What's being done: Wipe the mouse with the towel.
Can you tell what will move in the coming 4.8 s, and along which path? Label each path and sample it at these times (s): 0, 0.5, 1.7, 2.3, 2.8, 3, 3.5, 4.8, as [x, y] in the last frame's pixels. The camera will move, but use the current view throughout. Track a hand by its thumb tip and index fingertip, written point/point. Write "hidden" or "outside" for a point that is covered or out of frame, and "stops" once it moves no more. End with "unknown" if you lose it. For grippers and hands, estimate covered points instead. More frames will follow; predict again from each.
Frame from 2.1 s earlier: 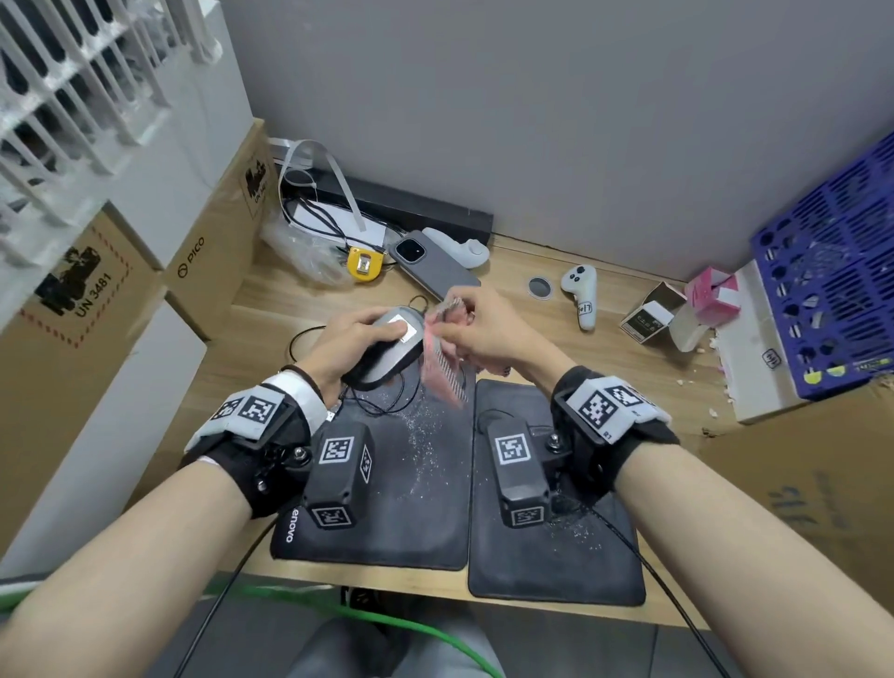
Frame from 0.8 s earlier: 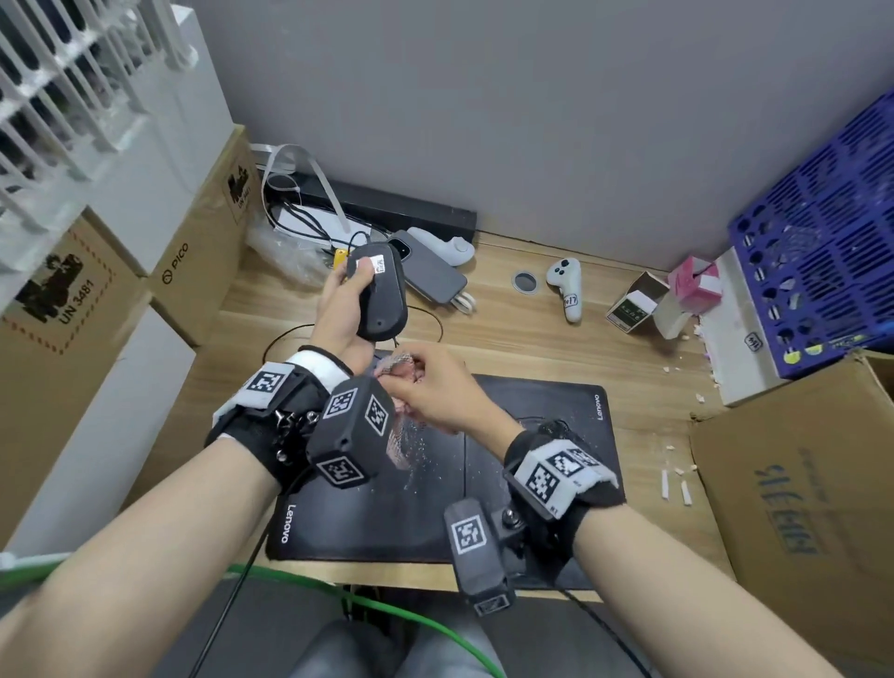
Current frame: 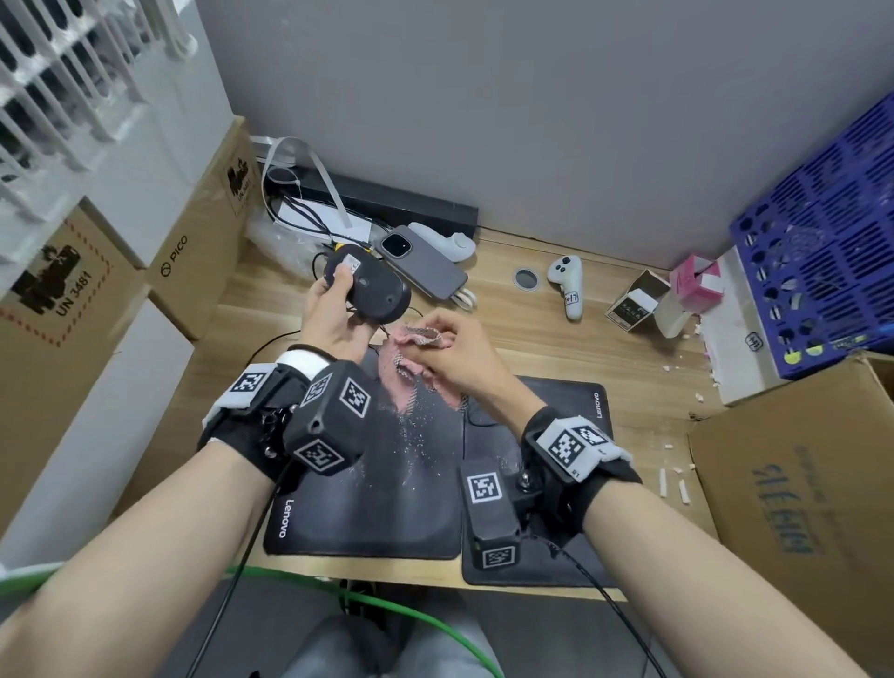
black wired mouse: [370, 284] [373, 301] [372, 319] [378, 316] [401, 340] [388, 333] [366, 320] [375, 331]
pink towel: [405, 366] [420, 324] [447, 310] [401, 346] [455, 305] [448, 295] [397, 349] [400, 329]
left hand: [350, 266]/[352, 268] [362, 278]/[373, 283] [361, 286]/[392, 294] [364, 278]/[395, 301] [394, 288]/[429, 322] [351, 282]/[417, 325] [352, 290]/[372, 310] [351, 291]/[387, 312]
right hand: [399, 352]/[412, 343] [398, 316]/[409, 309] [437, 292]/[441, 291] [384, 341]/[394, 333] [440, 281]/[446, 279] [445, 282]/[444, 269] [410, 321]/[394, 334] [394, 313]/[403, 304]

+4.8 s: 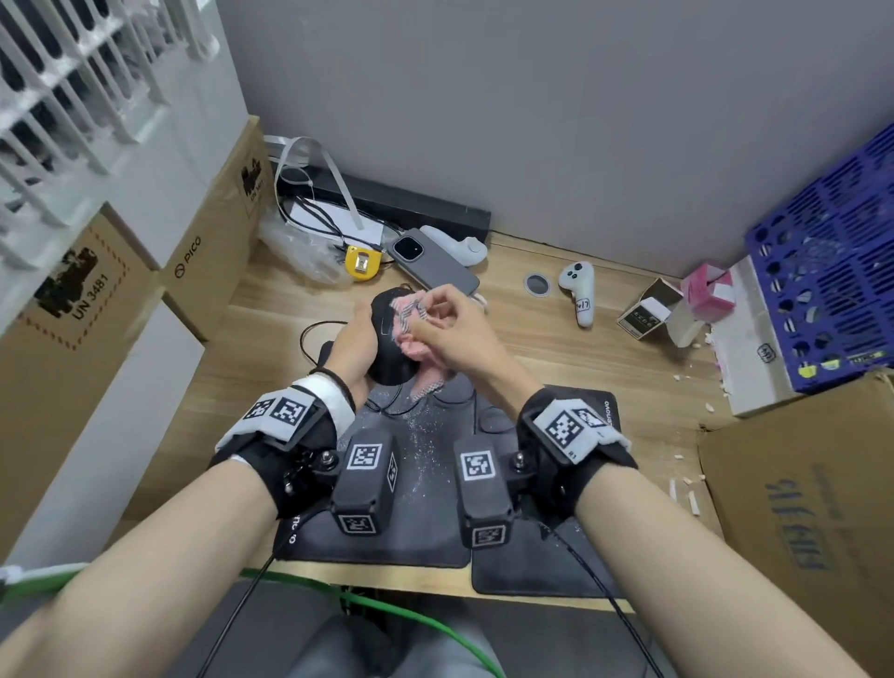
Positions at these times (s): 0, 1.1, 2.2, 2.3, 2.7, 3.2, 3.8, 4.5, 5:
black wired mouse: [390, 337] [387, 333] [408, 340] [404, 339] [400, 335] [389, 332] [397, 331] [407, 348] [382, 327]
pink towel: [418, 337] [427, 281] [427, 324] [423, 321] [419, 346] [424, 323] [438, 329] [440, 299] [397, 394]
left hand: [367, 297]/[401, 318] [358, 304]/[398, 318] [392, 306]/[427, 323] [383, 306]/[416, 322] [401, 314]/[428, 329] [393, 302]/[410, 314] [408, 300]/[421, 314] [392, 306]/[416, 323] [361, 304]/[381, 323]
right hand: [411, 321]/[421, 312] [441, 272]/[427, 248] [449, 286]/[453, 327] [444, 289]/[442, 330] [436, 332]/[424, 316] [448, 310]/[425, 306] [461, 309]/[434, 306] [429, 307]/[420, 297] [397, 407]/[382, 400]

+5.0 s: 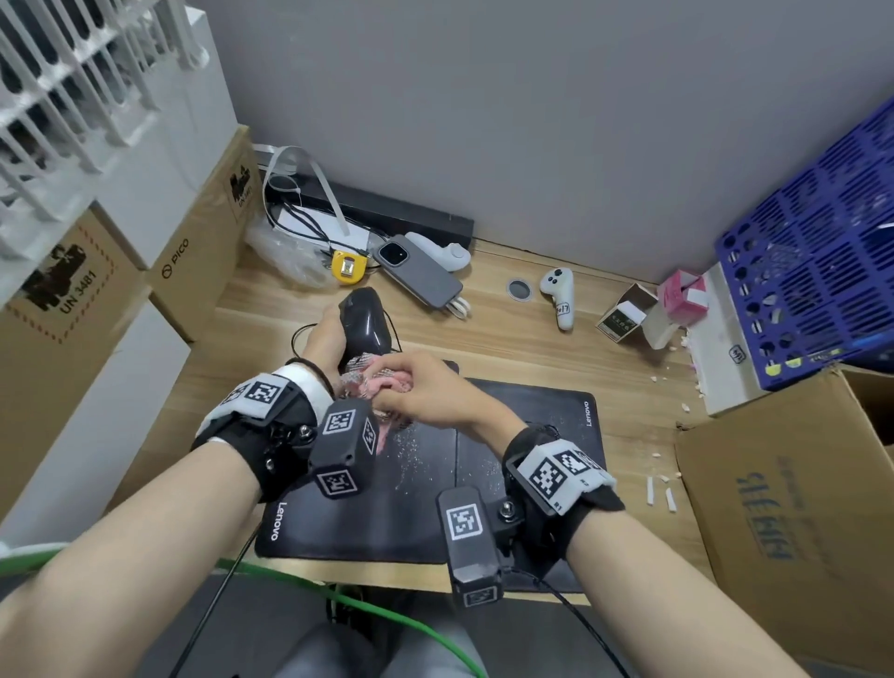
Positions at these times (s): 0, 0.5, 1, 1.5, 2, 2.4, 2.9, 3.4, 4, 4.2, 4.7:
black wired mouse: [365, 326] [374, 337] [373, 338] [387, 360] [380, 353] [371, 331] [391, 340] [381, 354] [382, 357] [365, 359] [378, 363]
pink towel: [377, 387] [407, 338] [445, 301] [372, 326] [407, 321] [364, 350] [439, 323] [375, 302] [402, 301] [371, 336] [388, 310]
left hand: [345, 304]/[364, 322] [352, 303]/[385, 321] [361, 298]/[390, 309] [373, 318]/[400, 322] [385, 301]/[424, 316] [369, 316]/[393, 336] [375, 287]/[416, 315] [399, 303]/[407, 316] [374, 298]/[403, 327] [390, 320]/[401, 337] [383, 299]/[415, 337]
right hand: [377, 400]/[363, 393] [388, 335]/[412, 314] [443, 299]/[446, 290] [366, 335]/[362, 315] [393, 329]/[393, 312] [365, 354]/[368, 348] [418, 302]/[425, 311] [378, 282]/[389, 321] [397, 304]/[402, 296] [371, 345]/[374, 334] [381, 316]/[402, 311]

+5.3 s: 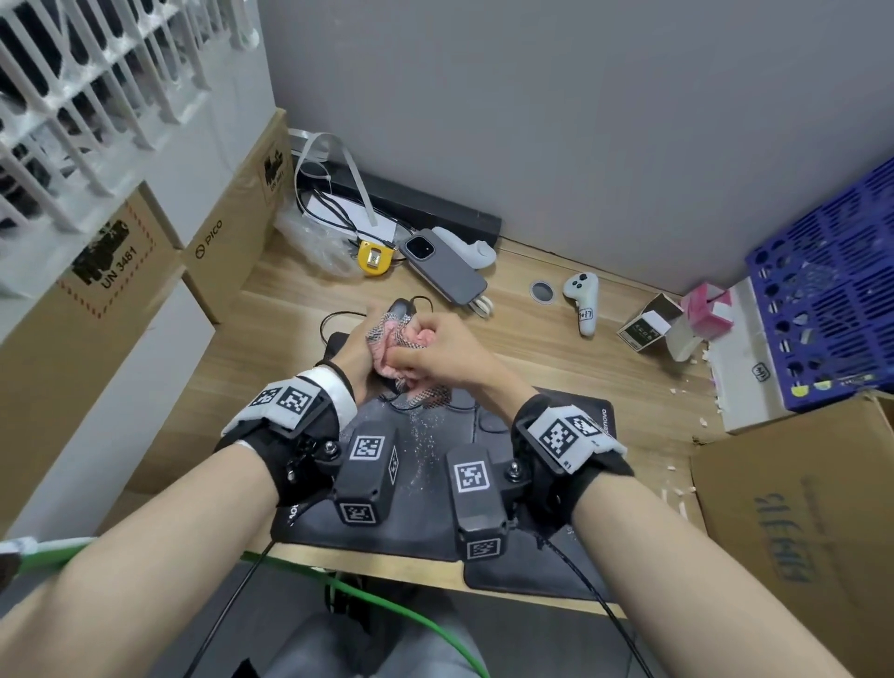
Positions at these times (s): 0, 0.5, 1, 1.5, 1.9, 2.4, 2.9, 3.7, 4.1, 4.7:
black wired mouse: [394, 335] [395, 349] [384, 341] [410, 341] [443, 327] [483, 324] [477, 301] [445, 276] [469, 290] [515, 323]
pink towel: [400, 348] [434, 310] [430, 312] [458, 312] [495, 337] [534, 340] [526, 319] [510, 298] [503, 253] [555, 291]
left hand: [387, 299]/[429, 332] [390, 289]/[420, 348] [369, 284]/[398, 322] [429, 289]/[444, 305] [456, 279]/[469, 301] [493, 275]/[498, 290] [478, 255]/[486, 271] [433, 243]/[463, 260] [446, 249]/[479, 258] [504, 273]/[537, 290]
right hand: [389, 361]/[412, 351] [418, 299]/[443, 316] [418, 299]/[435, 281] [462, 292]/[447, 284] [497, 321]/[481, 317] [529, 317]/[519, 328] [529, 303]/[517, 303] [510, 286]/[506, 269] [513, 283]/[489, 269] [545, 298]/[542, 297]

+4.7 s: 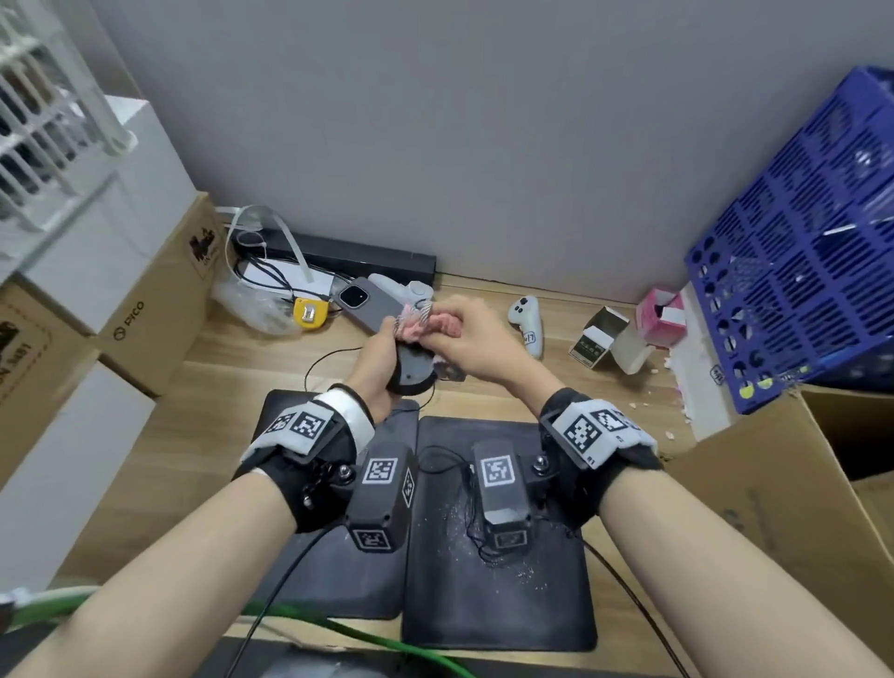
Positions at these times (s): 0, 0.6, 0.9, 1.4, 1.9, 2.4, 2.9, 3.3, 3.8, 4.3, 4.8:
black wired mouse: [412, 362] [393, 359] [397, 357] [402, 368] [385, 339] [400, 357] [418, 362] [423, 395] [399, 369] [398, 378] [404, 375]
pink towel: [427, 328] [427, 346] [431, 354] [414, 346] [441, 395] [422, 362] [462, 384] [467, 369] [426, 399] [446, 365] [457, 360]
left hand: [392, 315]/[431, 327] [386, 308]/[420, 337] [418, 304]/[438, 327] [417, 332]/[436, 336] [394, 298]/[404, 311] [415, 310]/[428, 328] [419, 322]/[459, 329] [437, 347]/[455, 345] [398, 339]/[420, 355] [397, 341]/[419, 350] [410, 341]/[430, 349]
right hand: [417, 336]/[416, 336] [415, 343]/[412, 341] [418, 370]/[414, 338] [392, 353]/[399, 337] [427, 405]/[425, 398] [409, 369]/[406, 359] [444, 376]/[440, 369] [446, 351]/[445, 355] [407, 396]/[408, 389] [430, 356]/[428, 358] [447, 346]/[440, 353]

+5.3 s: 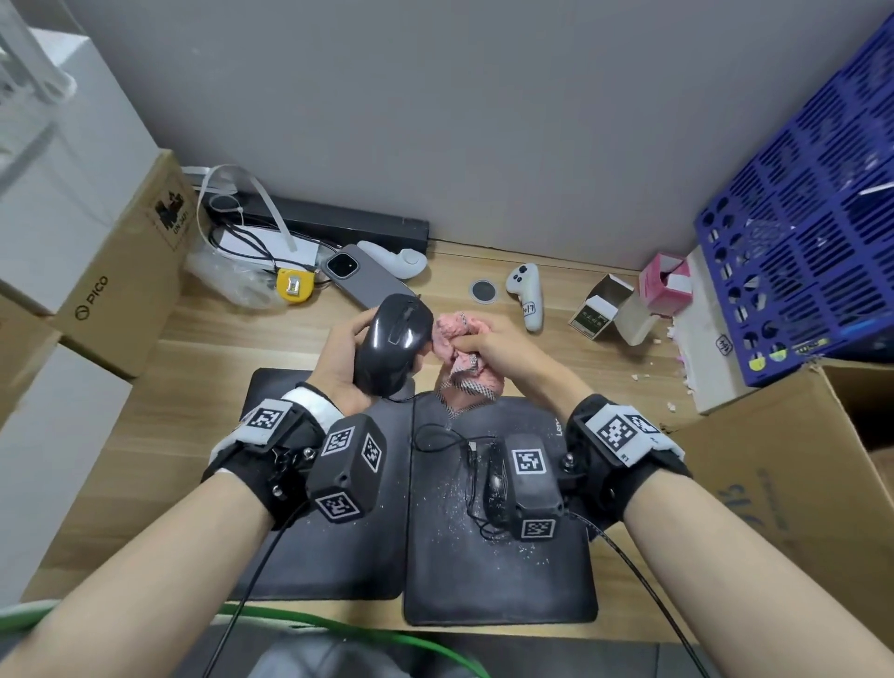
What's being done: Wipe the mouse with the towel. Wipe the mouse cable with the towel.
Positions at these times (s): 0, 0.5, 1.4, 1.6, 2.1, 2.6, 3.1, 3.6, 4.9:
black wired mouse: [393, 344] [375, 358] [383, 377] [390, 381] [417, 388] [447, 386] [458, 388] [419, 372] [231, 404]
pink towel: [465, 358] [441, 366] [446, 370] [444, 362] [464, 356] [490, 360] [500, 351] [476, 317] [418, 392]
left hand: [399, 314]/[426, 321] [376, 322]/[400, 329] [379, 340]/[398, 355] [384, 338]/[402, 351] [418, 330]/[431, 356] [462, 327]/[447, 335] [477, 381]/[470, 365] [402, 345]/[440, 367] [235, 436]/[239, 392]
right hand: [454, 349]/[437, 340] [428, 355]/[413, 345] [441, 355]/[427, 352] [444, 314]/[425, 331] [457, 332]/[451, 332] [487, 349]/[506, 333] [513, 346]/[529, 331] [476, 309]/[491, 301] [439, 388]/[435, 375]

